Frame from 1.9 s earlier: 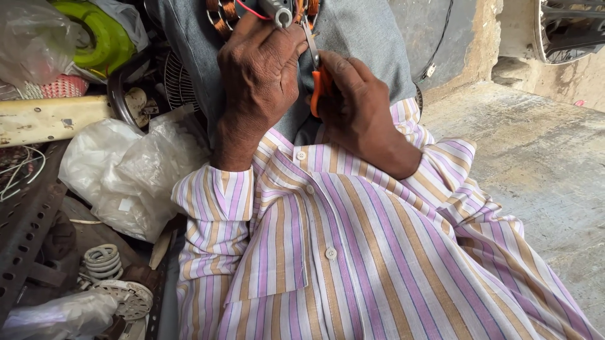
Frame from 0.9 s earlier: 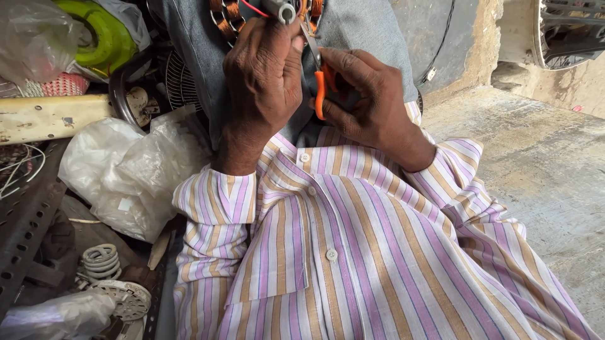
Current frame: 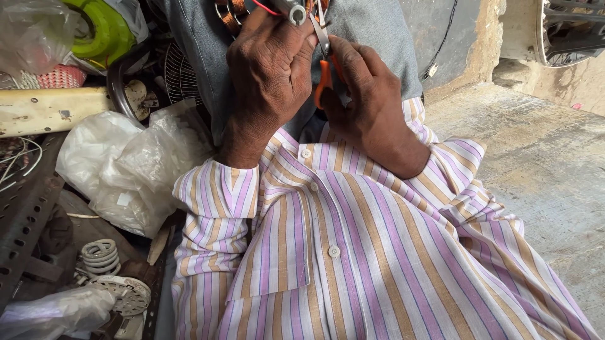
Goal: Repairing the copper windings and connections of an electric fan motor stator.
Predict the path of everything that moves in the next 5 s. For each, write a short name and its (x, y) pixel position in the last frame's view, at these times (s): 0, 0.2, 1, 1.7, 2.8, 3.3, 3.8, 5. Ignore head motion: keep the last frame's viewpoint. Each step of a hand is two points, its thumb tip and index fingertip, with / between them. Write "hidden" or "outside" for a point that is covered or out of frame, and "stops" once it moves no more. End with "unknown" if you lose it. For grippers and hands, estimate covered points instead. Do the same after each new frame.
orange-handled scissors: (326, 64) (329, 62) (399, 45) (360, 131) stops
copper-wound fan motor stator: (272, 8) (272, 5) (272, 7) (271, 6) (265, 12) (263, 8) (260, 6) (260, 3)
left hand: (313, 30)/(312, 23) (316, 33)/(312, 25) (328, 60)/(297, 45) (314, 50)/(299, 30) (305, 43)/(295, 36) (305, 45)/(303, 34) (306, 47)/(299, 35) (283, 44)/(271, 34)
right hand: (322, 93)/(331, 35) (334, 89)/(334, 38) (386, 66)/(393, 21) (367, 145)/(369, 139) outside (317, 46)/(316, 41) (328, 42)/(316, 50) (308, 57)/(311, 22)

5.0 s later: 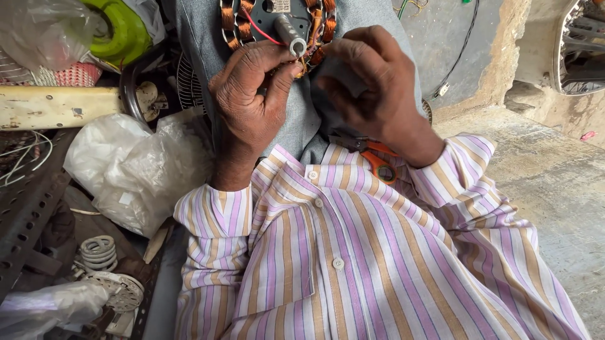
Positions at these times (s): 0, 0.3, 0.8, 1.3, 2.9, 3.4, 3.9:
orange-handled scissors: (371, 151) (371, 151) (371, 151) (371, 151) (409, 173) outside outside
copper-wound fan motor stator: (278, 19) (277, 23) (274, 24) (276, 22) (288, 65) stops
left hand: (299, 62)/(288, 52) (297, 70)/(283, 53) (293, 72)/(287, 64) (306, 74)/(310, 61) unknown
right hand: (322, 75)/(329, 43) (322, 75)/(315, 54) (339, 80)/(344, 73) (320, 80)/(326, 59) (403, 188)/(395, 154) (440, 32)/(430, 9) outside

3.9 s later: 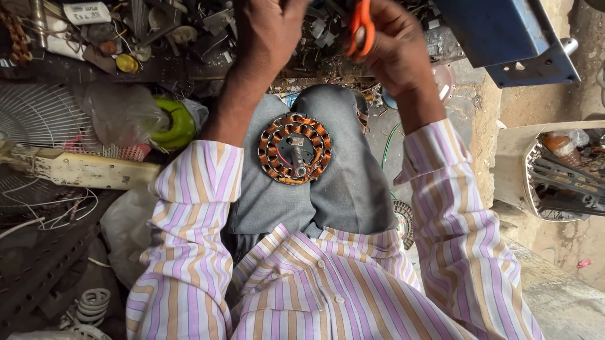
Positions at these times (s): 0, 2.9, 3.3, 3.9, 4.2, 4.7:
orange-handled scissors: (362, 21) (328, 34) (332, 37) (342, 228) (327, 230) (327, 225)
right hand: (358, 33)/(352, 7) (332, 51)/(318, 21) (339, 53)/(317, 25) (347, 246)/(335, 217) (332, 247)/(330, 238) (309, 224)/(311, 200)

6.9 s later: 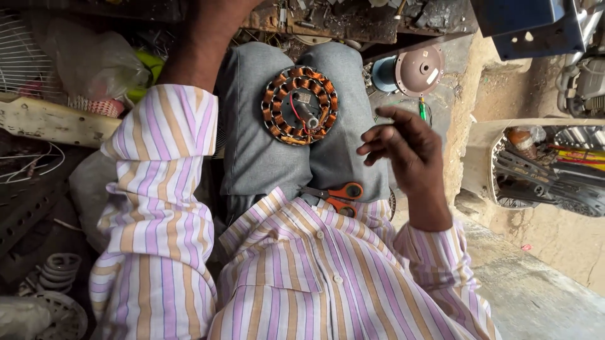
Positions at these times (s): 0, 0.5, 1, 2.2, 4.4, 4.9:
orange-handled scissors: (336, 197) (336, 197) (336, 197) (336, 197) (268, 42) (265, 37)
right hand: (388, 130)/(379, 114) (419, 203)/(386, 174) (362, 62)/(358, 50) (336, 73)/(352, 55) (269, 80)/(243, 19) (267, 69)/(241, 17)

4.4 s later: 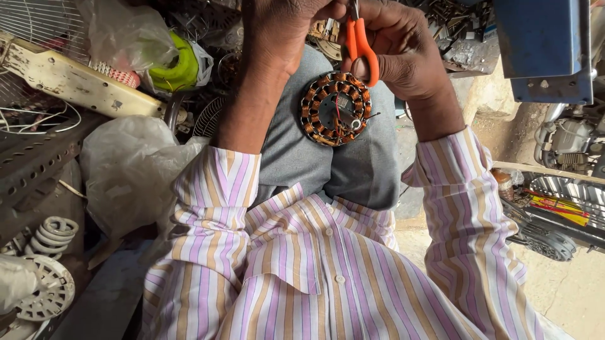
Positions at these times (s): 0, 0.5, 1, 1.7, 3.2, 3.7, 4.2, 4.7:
orange-handled scissors: (358, 40) (351, 36) (394, 158) (364, 187) stops
copper-wound fan motor stator: (336, 109) (336, 109) (336, 109) (336, 109) (348, 90) (341, 90) (347, 92) (346, 93)
short white insulation sleeve piece: hidden hidden hidden (359, 163) (371, 134) hidden hidden hidden
right hand: (354, 71)/(348, 14) (350, 63)/(340, 14) (386, 170)/(389, 137) (350, 171)/(357, 156) (357, 141)/(366, 124) (476, 133)/(467, 137) (388, 141)/(388, 134) (368, 127)/(373, 114)

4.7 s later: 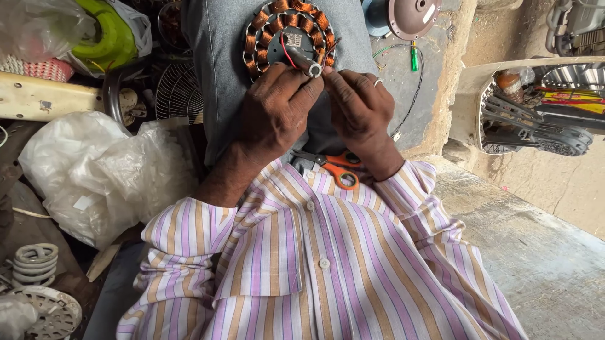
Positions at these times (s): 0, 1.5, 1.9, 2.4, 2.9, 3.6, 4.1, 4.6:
left hand: (314, 86)/(319, 73) (312, 84)/(317, 68) (309, 82)/(313, 67) (303, 69)/(290, 36) (300, 78)/(305, 70) (308, 72)/(309, 59) (315, 76)/(314, 67) (317, 75)/(319, 66)
right hand: (327, 83)/(327, 68) (332, 83)/(331, 77) (330, 83)/(325, 74) (326, 75)/(324, 71) (322, 81)/(325, 64) (328, 83)/(334, 77) (329, 76)/(335, 79) (332, 80)/(335, 82)

